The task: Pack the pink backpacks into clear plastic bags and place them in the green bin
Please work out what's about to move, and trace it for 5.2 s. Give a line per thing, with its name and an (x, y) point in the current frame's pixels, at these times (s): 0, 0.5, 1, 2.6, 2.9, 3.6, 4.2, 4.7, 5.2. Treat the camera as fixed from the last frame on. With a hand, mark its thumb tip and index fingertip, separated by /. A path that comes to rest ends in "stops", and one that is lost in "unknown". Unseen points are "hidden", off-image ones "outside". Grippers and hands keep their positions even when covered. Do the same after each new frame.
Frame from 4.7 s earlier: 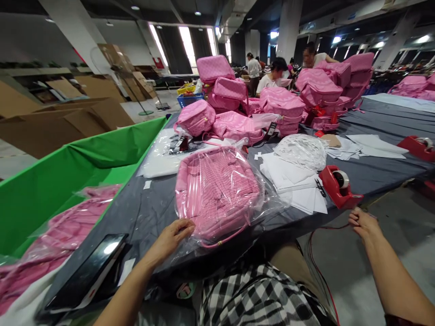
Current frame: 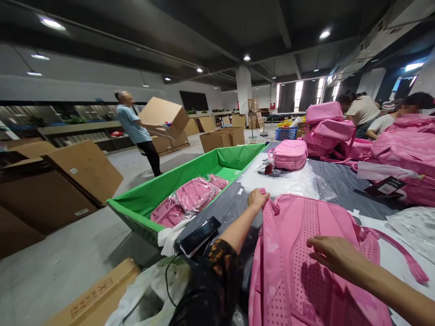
pink backpack: (314, 267) (307, 256) (312, 266) (303, 257) (299, 254) (297, 256) (297, 262) (301, 251) (294, 238)
left hand: (267, 194)/(264, 195) (268, 188)/(259, 194) (293, 198)/(289, 202) (322, 286)/(323, 290) unknown
right hand: (312, 245)/(308, 245) (275, 201)/(269, 199) outside/(284, 323) (338, 186)/(332, 195) (304, 197)/(307, 196) (317, 221)/(312, 212) (305, 208)/(308, 209) (309, 207)/(309, 203) unknown

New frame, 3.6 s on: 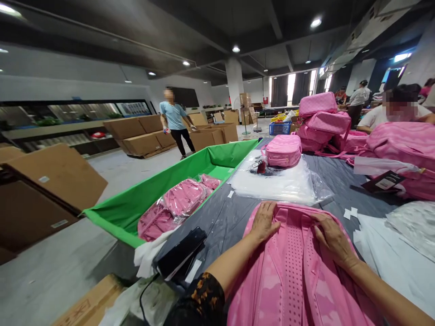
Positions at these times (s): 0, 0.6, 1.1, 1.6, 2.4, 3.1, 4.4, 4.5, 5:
pink backpack: (294, 270) (294, 275) (297, 260) (290, 247) (294, 261) (286, 242) (295, 259) (294, 249) (284, 241)
left hand: (278, 221)/(279, 207) (286, 213)/(283, 210) (306, 237)/(289, 216) (306, 234)/(301, 221) (310, 317)/(297, 314) (294, 263)/(301, 249) (303, 247)/(293, 222) (301, 247)/(292, 221) (299, 243)/(291, 221)
right hand: (315, 227)/(309, 216) (301, 210)/(305, 211) (305, 209)/(305, 204) unknown

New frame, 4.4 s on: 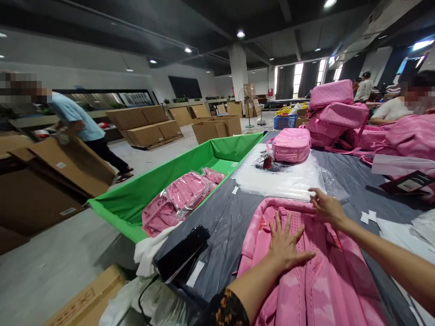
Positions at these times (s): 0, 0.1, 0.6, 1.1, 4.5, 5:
pink backpack: (306, 267) (304, 253) (292, 242) (302, 256) (305, 293) (305, 293)
clear plastic bag: (285, 178) (285, 178) (283, 178) (288, 179) (325, 273) (330, 194)
right hand: (309, 202)/(305, 195) (296, 184)/(296, 184) (291, 175)/(293, 177) (318, 163)/(326, 166) outside (394, 196)/(398, 210)

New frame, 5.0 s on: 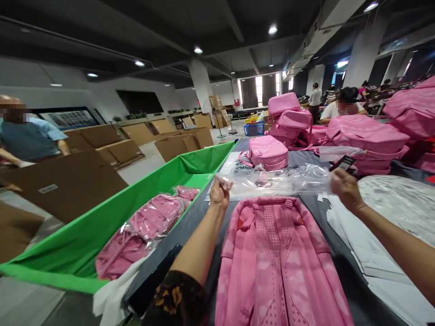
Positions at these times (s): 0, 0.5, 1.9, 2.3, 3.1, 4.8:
pink backpack: (275, 263) (274, 255) (283, 267) (276, 239) stops
clear plastic bag: (275, 181) (267, 186) (286, 273) (280, 262) (286, 268) (291, 261)
left hand: (226, 176)/(230, 186) (235, 221)/(234, 226) unknown
right hand: (323, 174)/(328, 183) (299, 212)/(296, 215) (352, 307)/(339, 295) outside/(388, 309) outside (385, 270)/(367, 265)

